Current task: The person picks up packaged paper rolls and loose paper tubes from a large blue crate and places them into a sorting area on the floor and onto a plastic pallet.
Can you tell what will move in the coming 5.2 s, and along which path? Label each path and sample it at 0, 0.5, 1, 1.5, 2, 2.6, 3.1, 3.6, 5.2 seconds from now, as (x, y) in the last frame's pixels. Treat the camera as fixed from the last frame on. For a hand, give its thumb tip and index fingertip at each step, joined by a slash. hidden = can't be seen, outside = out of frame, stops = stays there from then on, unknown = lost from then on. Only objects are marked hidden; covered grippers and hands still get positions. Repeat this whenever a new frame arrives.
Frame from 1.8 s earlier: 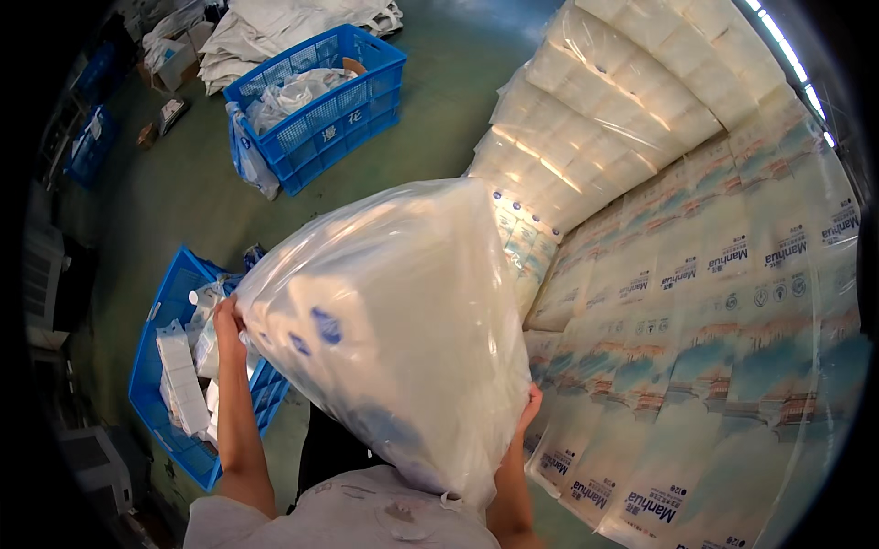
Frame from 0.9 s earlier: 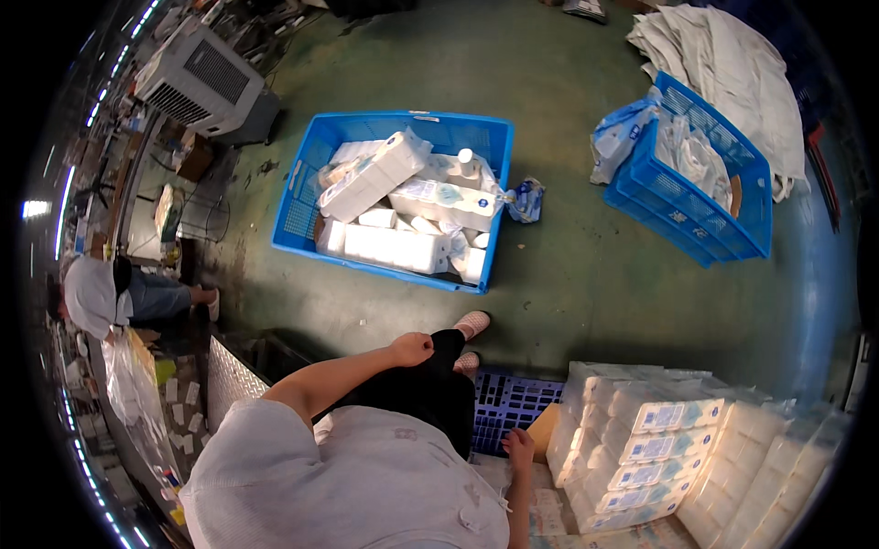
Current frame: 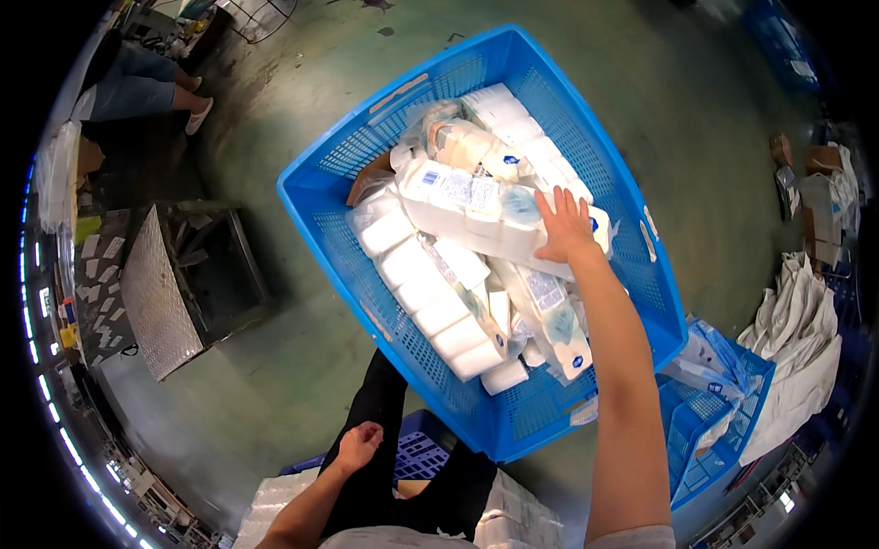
long toilet roll pack with carry handle: (494, 213) (432, 277) (432, 284) (412, 296) (407, 267) (383, 254) stops
long plastic pack of toilet rolls: (529, 141) (529, 141) (521, 157) (523, 159) (573, 273) (570, 268) (575, 276) (584, 279) (579, 285)
partly filled Manhua roll pack: (467, 144) (467, 144) (468, 168) (495, 158) stops
left hand: (381, 434)/(380, 433) (434, 285)/(432, 268) (468, 189)/(486, 157) (417, 334)/(463, 318) (486, 359)/(474, 308) (560, 290)/(534, 265) (563, 291)/(539, 273) (567, 312)/(546, 258) (542, 339)/(544, 334)
right hand: (540, 246)/(542, 191) (511, 281)/(517, 263) (564, 193)/(557, 207) (570, 200)/(558, 200) (587, 374)/(595, 365) (586, 277)/(582, 276) (545, 384)/(546, 391) (542, 336)/(574, 318) (547, 330)/(581, 315)

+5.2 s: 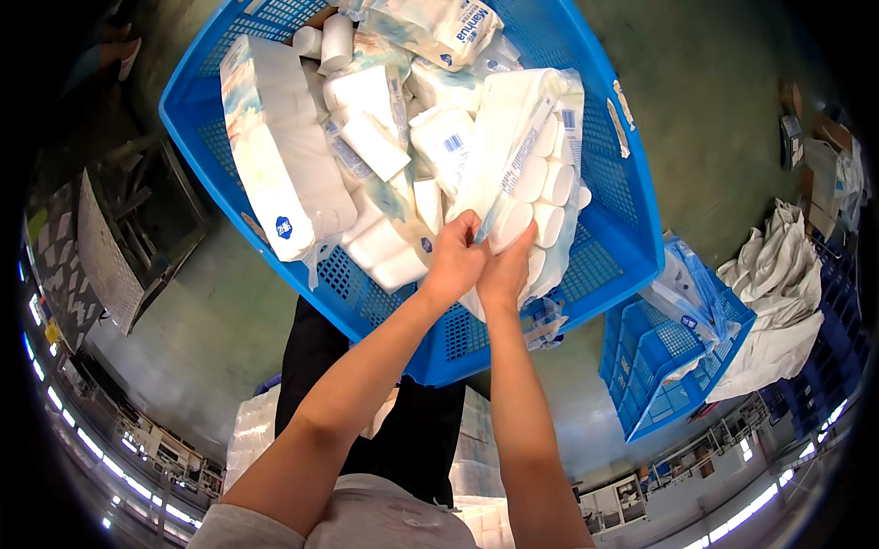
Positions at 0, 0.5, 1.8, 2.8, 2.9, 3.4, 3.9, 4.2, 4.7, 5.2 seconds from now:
long plastic pack of toilet rolls: (522, 178) (513, 183) (512, 195) (509, 198) (510, 195) (513, 197) (513, 217) stops
pair of white paper rolls: hidden (515, 225) (461, 329) (358, 373) (355, 369) (343, 354) (376, 410) (388, 413) (387, 377) (419, 402)
pair of white paper rolls: hidden hidden hidden hidden hidden hidden (494, 408) (394, 405) (364, 378) (405, 398)
left hand: (475, 245)/(477, 239) (457, 239)/(460, 235) (428, 337)/(431, 301) (329, 309)/(377, 329) (325, 305)/(374, 325) (320, 285)/(366, 309) (367, 327)/(399, 371) (393, 369)/(393, 387) (383, 371)/(376, 360) (375, 409)/(378, 403)
right hand: (484, 233)/(533, 218) (505, 242)/(546, 223) (470, 379)/(498, 345) (509, 204)/(562, 158) (491, 226)/(543, 178) (514, 185)/(548, 158) (485, 440)/(508, 417) (395, 424)/(395, 411) (370, 389)/(368, 377) (429, 398)/(436, 397)

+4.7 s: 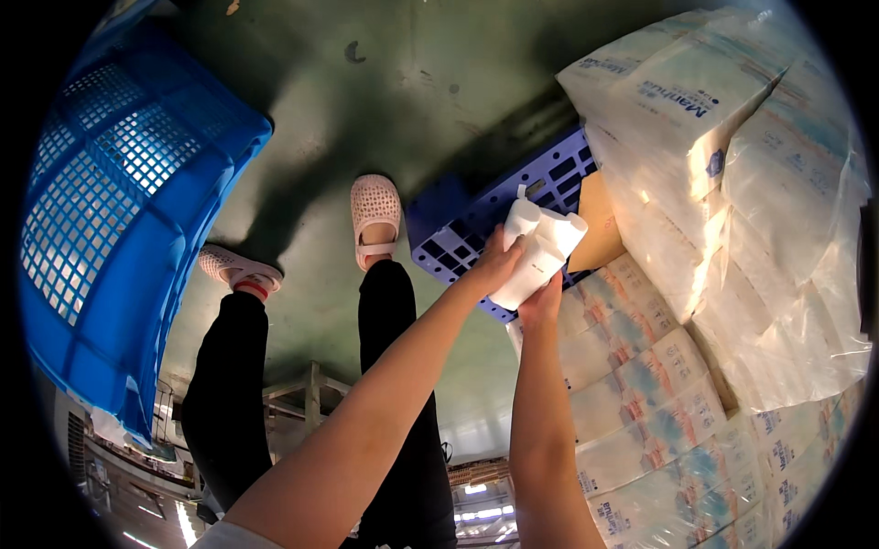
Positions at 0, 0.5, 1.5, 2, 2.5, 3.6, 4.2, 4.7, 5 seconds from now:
long toilet roll pack with carry handle: (103, 428) (103, 428) (103, 428) (103, 428) (103, 428) (103, 428) (103, 428) (103, 428) (112, 408)
long plastic pack of toilet rolls: (51, 192) (51, 192) (68, 174) (78, 163) hidden (78, 151) (59, 205) (61, 177) (61, 177)
pair of white paper rolls: (522, 236) (463, 279) stops
pair of white paper rolls: (543, 261) (436, 323) (436, 323) (436, 323) (436, 323) (436, 323) (436, 323) hidden hidden
white paper roll: hidden hidden hidden hidden hidden (595, 284) (527, 263) stops
white paper roll: hidden hidden hidden hidden hidden hidden (71, 270) (112, 460) (632, 314)
left hand: (518, 234)/(508, 229) (351, 460)/(377, 425) (128, 449)/(121, 433) (121, 444)/(111, 426) unknown
right hand: (560, 265)/(545, 251) (470, 233)/(496, 192) unknown

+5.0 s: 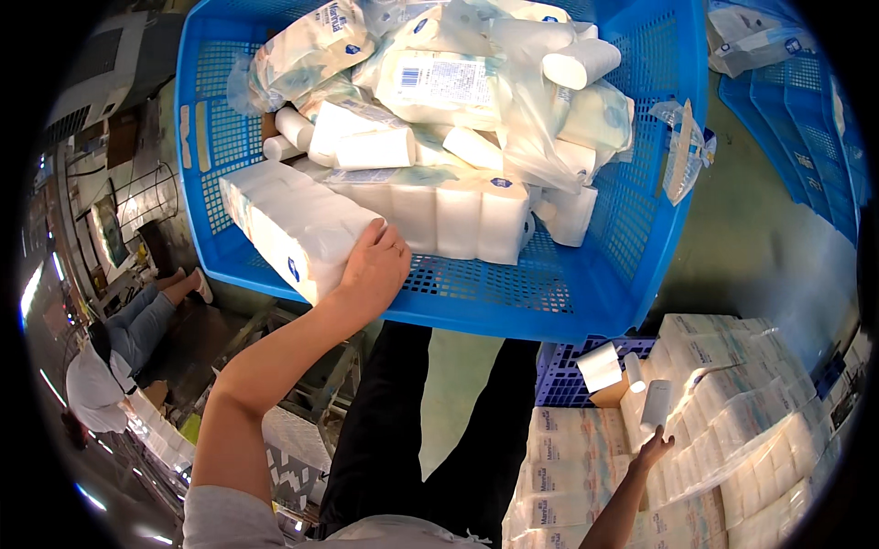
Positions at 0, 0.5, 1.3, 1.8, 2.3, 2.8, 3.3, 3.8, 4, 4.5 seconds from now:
long toilet roll pack with carry handle: (302, 226) (232, 252) (239, 262) stops
long plastic pack of toilet rolls: (442, 85) (442, 85) (433, 84) (411, 2) (351, 164) (339, 182) (362, 227) (364, 221) (342, 229) (371, 233)
left hand: (390, 265)/(394, 250) (278, 295)/(274, 271) (367, 127)/(373, 100) (380, 86)/(385, 80) (297, 193)/(307, 148) (320, 216)/(340, 200) (349, 207)/(338, 209) (318, 223)/(313, 219) (345, 262)/(323, 233) (385, 281)/(387, 264)
right hand: (663, 422)/(673, 425) (566, 285)/(572, 257) (444, 112)/(438, 68) outside (345, 43)/(376, 59) (316, 184)/(300, 98) (281, 176)/(287, 161) (553, 303)/(566, 307) (443, 270)/(432, 230) (443, 239)/(419, 208)

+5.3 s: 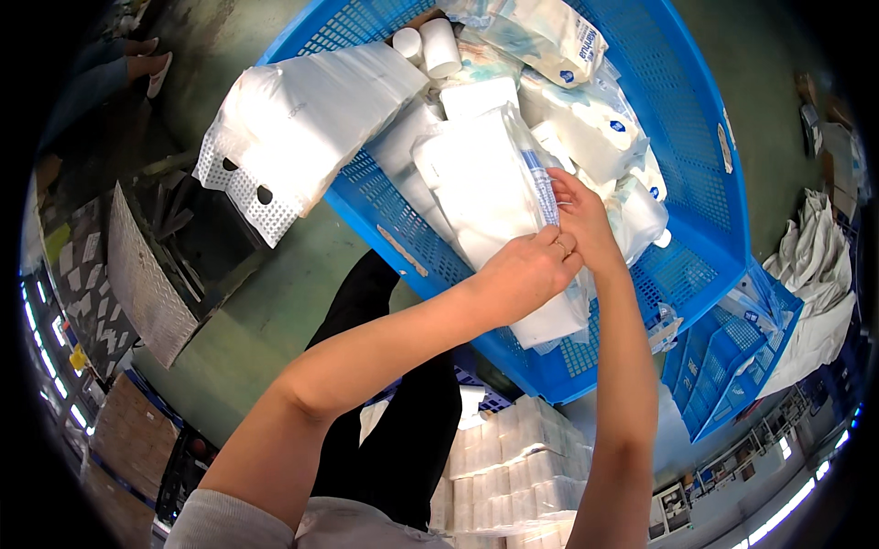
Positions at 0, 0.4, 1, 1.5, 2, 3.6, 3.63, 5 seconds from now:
long plastic pack of toilet rolls: (501, 220) (464, 220) (482, 231) (487, 240) (490, 237) (483, 250) stops
white paper roll: hidden (474, 174) (446, 182) (605, 186) (487, 387) (528, 356) (529, 352) (546, 372)
left hand: (545, 271)/(558, 262) (476, 275)/(486, 266) (417, 164)/(422, 138) (414, 162)/(454, 148) (412, 187)/(458, 168) (508, 280)/(530, 249) (507, 283)/(531, 251) (560, 305)/(564, 280)
right hand: (535, 209)/(543, 176) (450, 193)/(465, 158) (438, 197)/(455, 159) (660, 196)/(660, 173) (492, 360)/(493, 310) (556, 320)/(561, 315) (565, 311)/(568, 307) (558, 336)/(558, 326)

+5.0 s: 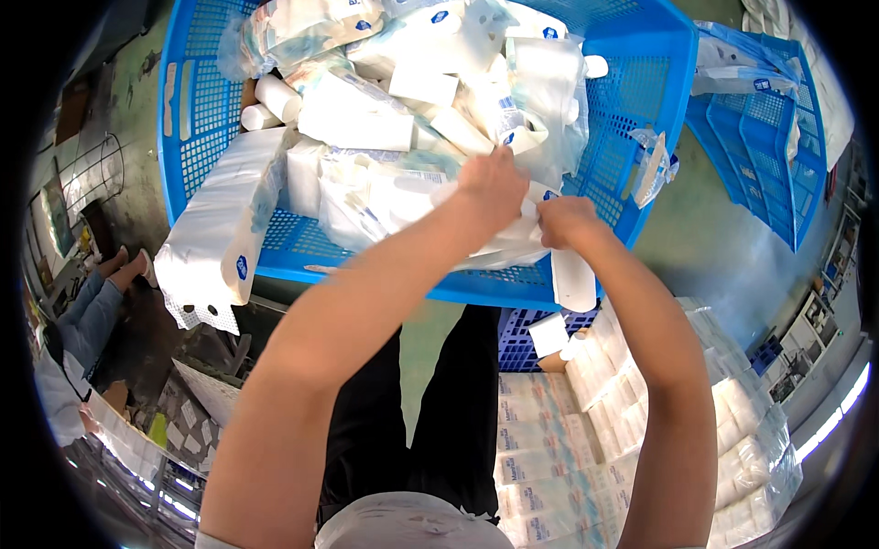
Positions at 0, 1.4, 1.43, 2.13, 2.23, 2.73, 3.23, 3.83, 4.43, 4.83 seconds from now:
long plastic pack of toilet rolls: (433, 206) (470, 206) (483, 205) (478, 215) (477, 216) (473, 223) (473, 223) (454, 210) (454, 201) (454, 201)
pair of white paper rolls: hidden (427, 335) (431, 333) (554, 352) stops
white paper roll: (573, 274) (545, 295) (555, 298) (553, 381) (555, 373) (573, 368) stops
white paper roll: hidden hidden hidden hidden hidden hidden hidden (539, 240) (623, 336) (524, 386)
white paper roll: hidden hidden hidden hidden hidden hidden (430, 87) (430, 87) (384, 40) (535, 346)
left hand: (512, 211)/(501, 184) (432, 262)/(416, 244) (434, 261)/(418, 242) (550, 331)/(549, 339) (550, 342)/(540, 342) (542, 355)/(540, 351) (489, 255)/(482, 226) (471, 183)/(466, 175) (385, 69)/(371, 42) (534, 353)/(519, 332)
right hand: (549, 236)/(547, 225) (519, 226)/(522, 201) (532, 225)/(537, 200) (536, 388)/(535, 380) (537, 388)/(528, 376) (554, 372)/(544, 369) (586, 226)/(581, 211) (550, 255)/(548, 227) (631, 362)/(618, 342) (529, 396)/(518, 391)

